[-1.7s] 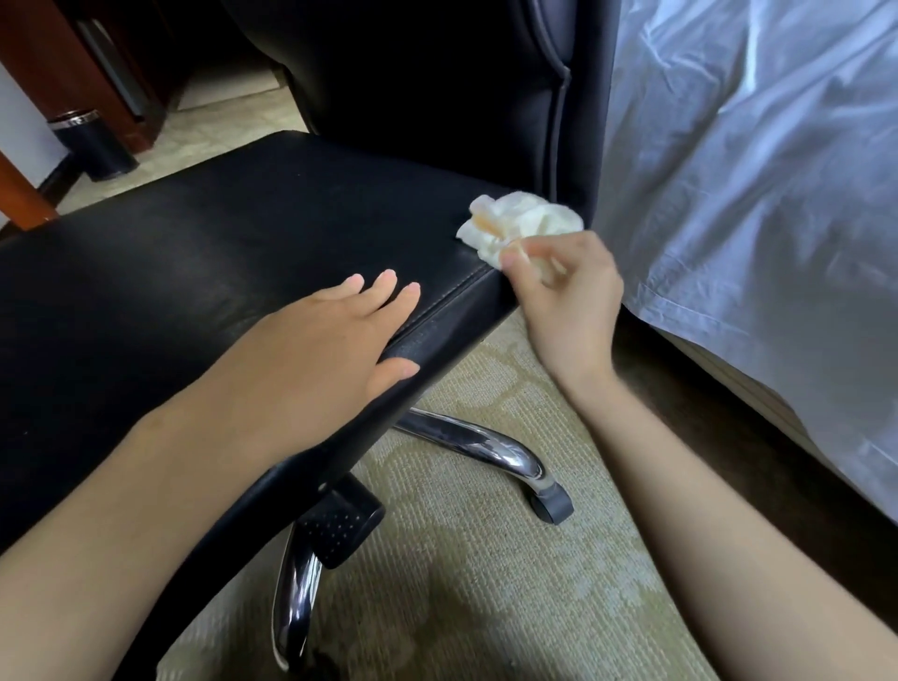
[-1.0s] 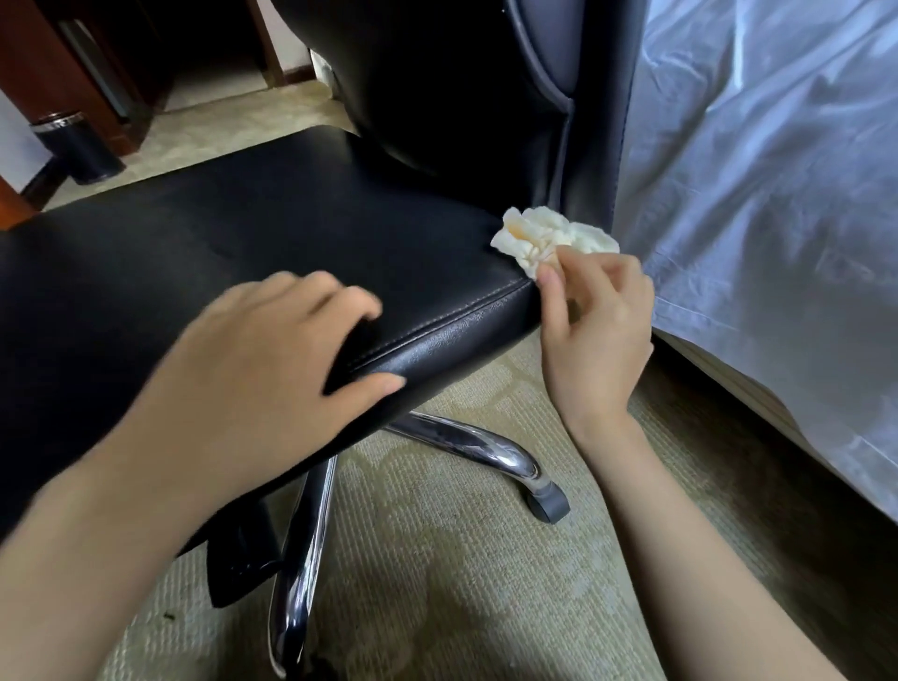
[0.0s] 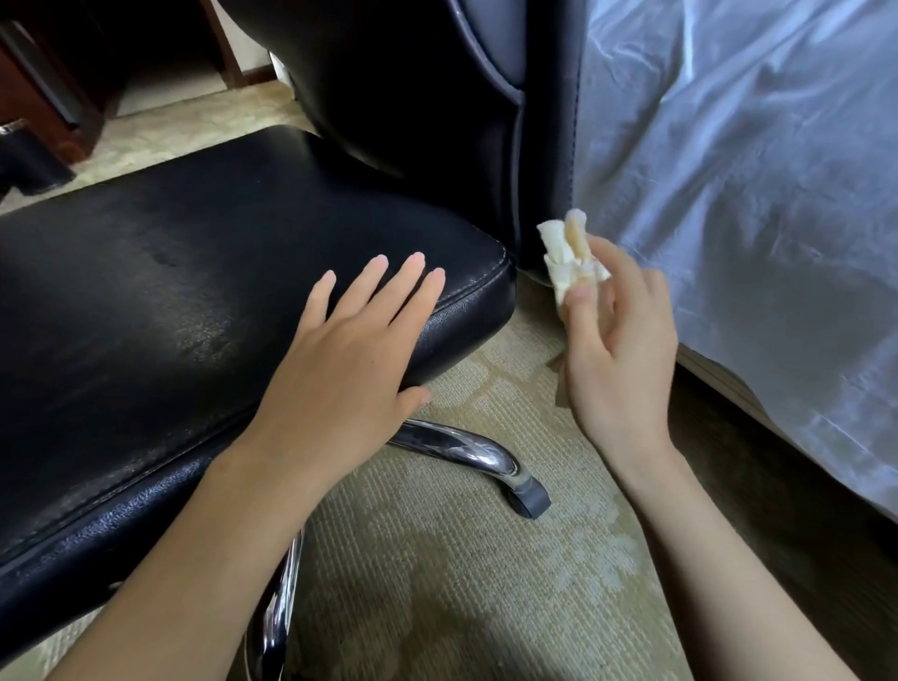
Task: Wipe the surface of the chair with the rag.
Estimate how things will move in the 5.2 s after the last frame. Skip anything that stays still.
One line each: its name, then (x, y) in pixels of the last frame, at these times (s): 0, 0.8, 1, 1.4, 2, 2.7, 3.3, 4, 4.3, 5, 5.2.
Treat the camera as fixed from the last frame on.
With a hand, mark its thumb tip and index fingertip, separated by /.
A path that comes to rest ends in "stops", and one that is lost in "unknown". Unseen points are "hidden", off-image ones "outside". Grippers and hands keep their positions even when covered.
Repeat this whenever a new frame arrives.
stained white rag: (571, 257) (495, 314) (532, 331) (519, 320) (512, 274) (517, 284) (488, 297) (428, 205) (257, 240) hidden hidden
left hand: (423, 391)/(435, 264) (415, 391)/(427, 270) (414, 392)/(427, 272) (416, 388)/(430, 272) (415, 385)/(432, 274) (412, 395)/(430, 277) (403, 424)/(421, 295) (386, 337)/(406, 248) (225, 339)/(244, 258) unknown
right hand: (573, 274)/(570, 232) (483, 350)/(479, 298) (534, 342)/(542, 289) (510, 343)/(488, 347) (523, 260)/(498, 237) (524, 298)/(500, 286) (476, 331)/(470, 285) (398, 198)/(423, 201) (236, 243)/(265, 245) unknown

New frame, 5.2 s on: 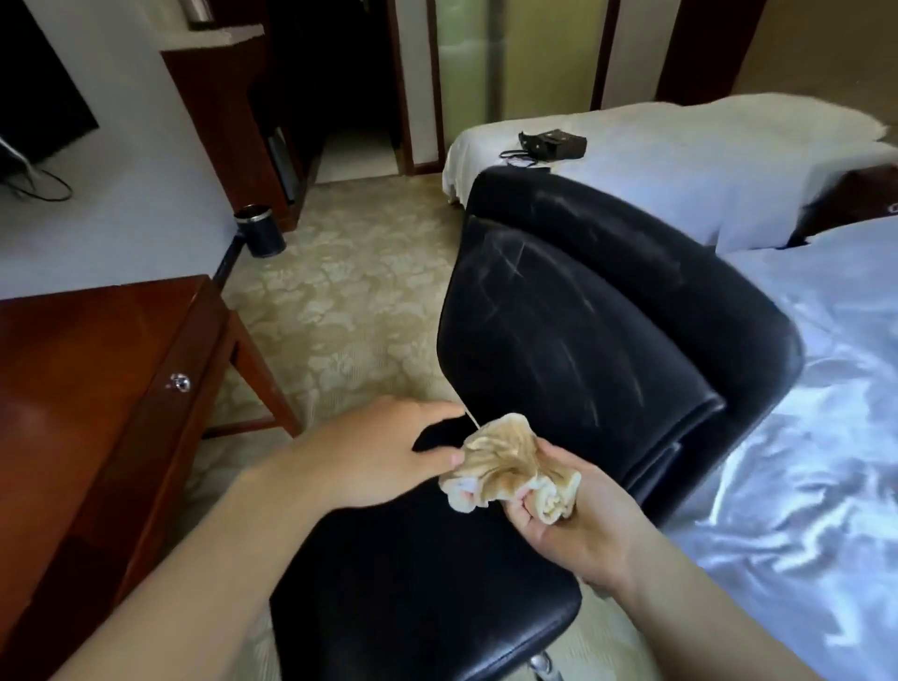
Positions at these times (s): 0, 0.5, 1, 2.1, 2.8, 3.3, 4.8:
stained white rag: (508, 470) (685, 330) (830, 205) (602, 234) (579, 240) (618, 247) (555, 233)
black leather swivel chair: (547, 414) (547, 414) (547, 414) (531, 413) (526, 404) (522, 401) (508, 390)
left hand: (470, 439)/(478, 390) (569, 465)/(571, 421) (699, 398)/(707, 360) (776, 353)/(786, 349) (792, 344)/(790, 351) (775, 355)/(796, 325) (716, 243)/(710, 241)
right hand: (534, 434)/(502, 438) (723, 312)/(676, 296) (844, 247)/(821, 220) (633, 239)/(621, 252) (594, 220)/(580, 233) (655, 240)/(635, 253) (568, 212)/(562, 224)

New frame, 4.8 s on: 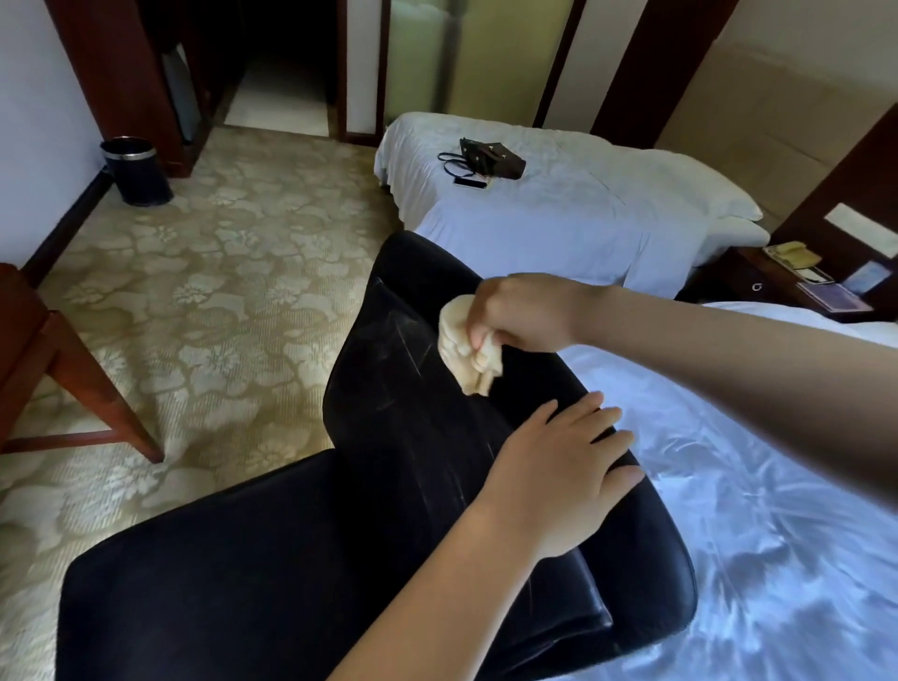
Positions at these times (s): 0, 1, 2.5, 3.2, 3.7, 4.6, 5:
stained white rag: (469, 344) (522, 358) (600, 420) (514, 304) (400, 237) outside outside
black leather swivel chair: (393, 498) (403, 522) (398, 586) (325, 479) (231, 444) (68, 497) (25, 526)
left hand: (632, 460)/(625, 423) (591, 522)/(611, 447) (466, 508)/(489, 427) (213, 356)/(244, 285) (60, 252)/(55, 180) outside outside
right hand: (486, 324)/(478, 334) (560, 381)/(545, 373) (614, 478)/(595, 449) (517, 336)/(509, 313) (404, 260)/(408, 247) outside outside

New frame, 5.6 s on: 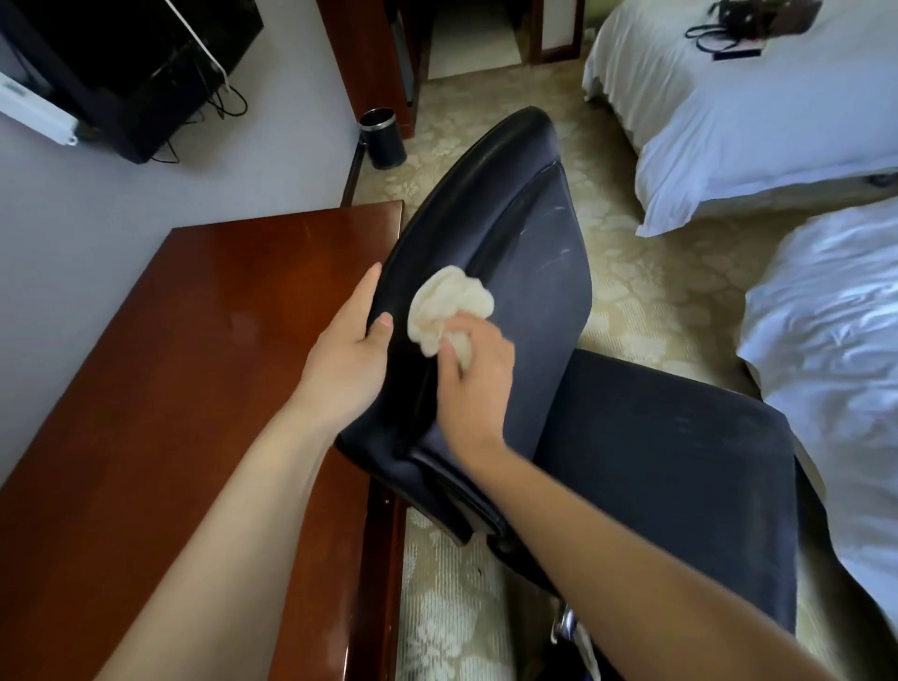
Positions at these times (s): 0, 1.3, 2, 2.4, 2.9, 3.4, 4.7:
stained white rag: (448, 310) (497, 511) (449, 433) (435, 503) (468, 298) (501, 235) (474, 191)
black leather swivel chair: (540, 372) (526, 470) (554, 479) (555, 471) (547, 445) (545, 397) (561, 392)
left hand: (384, 310)/(376, 255) (381, 373)/(362, 309) (383, 385)/(362, 320) (383, 393)/(362, 325) (397, 379)/(384, 338) (428, 238)/(399, 248) (412, 295)/(409, 321)
right hand: (451, 334)/(443, 324) (495, 544)/(491, 533) (438, 491)/(441, 480) (435, 547)/(438, 536) (467, 316)/(463, 308) (499, 246)/(497, 244) (486, 200)/(480, 191)

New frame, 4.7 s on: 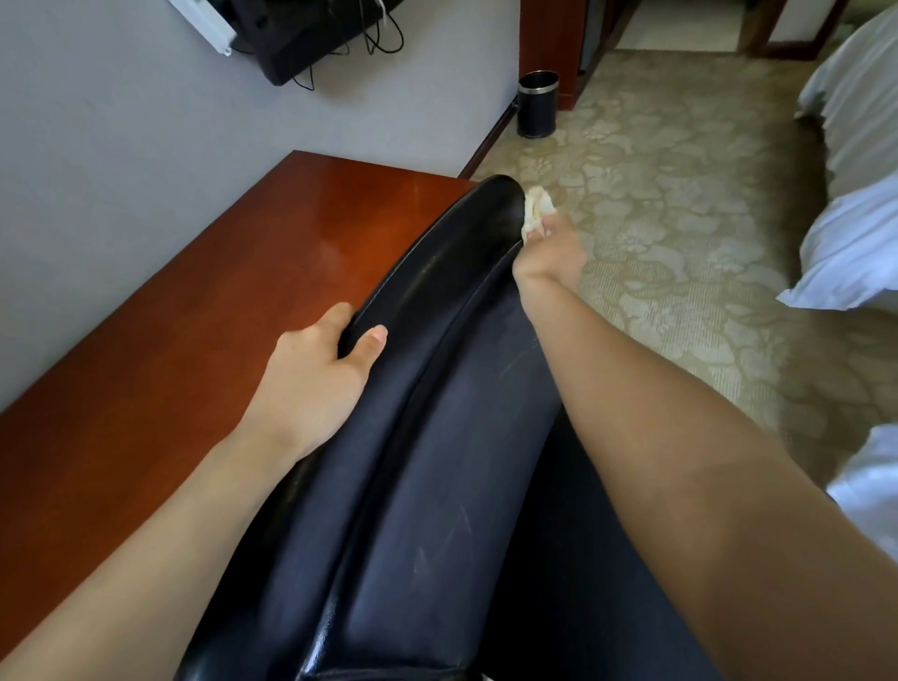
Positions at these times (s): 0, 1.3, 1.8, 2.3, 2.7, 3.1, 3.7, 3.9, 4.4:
stained white rag: (536, 213) (550, 300) (474, 443) (473, 381) (516, 182) (536, 202) (517, 252) (502, 274) (454, 348)
black leather swivel chair: (491, 477) (490, 495) (515, 489) (488, 511) (492, 478) (489, 465) (491, 484) (483, 503) (476, 532)
left hand: (379, 318)/(372, 340) (378, 311)/(376, 319) (378, 313)/(374, 316) (383, 315)/(378, 322) (385, 315)/(382, 329) (379, 318)/(376, 335) (372, 324)/(372, 339) (371, 324)/(369, 334) (374, 327)/(361, 323)
right hand: (543, 228)/(545, 215) (546, 324)/(548, 305) (466, 490)/(458, 466) (493, 406)/(475, 390) (531, 192)/(526, 166) (545, 232)/(544, 212) (520, 297)/(503, 252) (518, 327)/(482, 277) (434, 385)/(445, 377)

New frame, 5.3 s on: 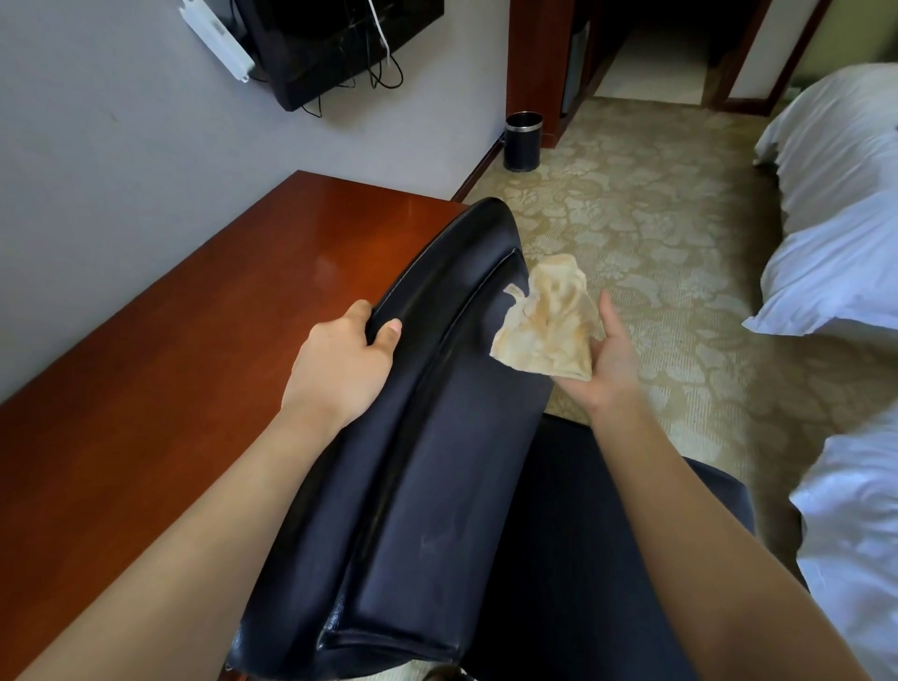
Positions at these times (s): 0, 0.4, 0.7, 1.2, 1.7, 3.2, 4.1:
stained white rag: (547, 322) (564, 287) (523, 248) (509, 261) (490, 283) (459, 632) (457, 492)
black leather swivel chair: (491, 491) (489, 481) (489, 460) (489, 453) (482, 469) (457, 571) (465, 495)
left hand: (396, 310)/(377, 298) (395, 311)/(385, 317) (391, 313)/(385, 330) (388, 313)/(386, 332) (389, 310)/(387, 325) (371, 461)/(343, 362) (375, 359)/(390, 306)
right hand: (588, 293)/(539, 294) (548, 275)/(551, 261) (524, 259)/(529, 246) (526, 279)/(517, 256) (508, 308)/(494, 288) (421, 639)/(459, 595) (423, 502)/(453, 476)

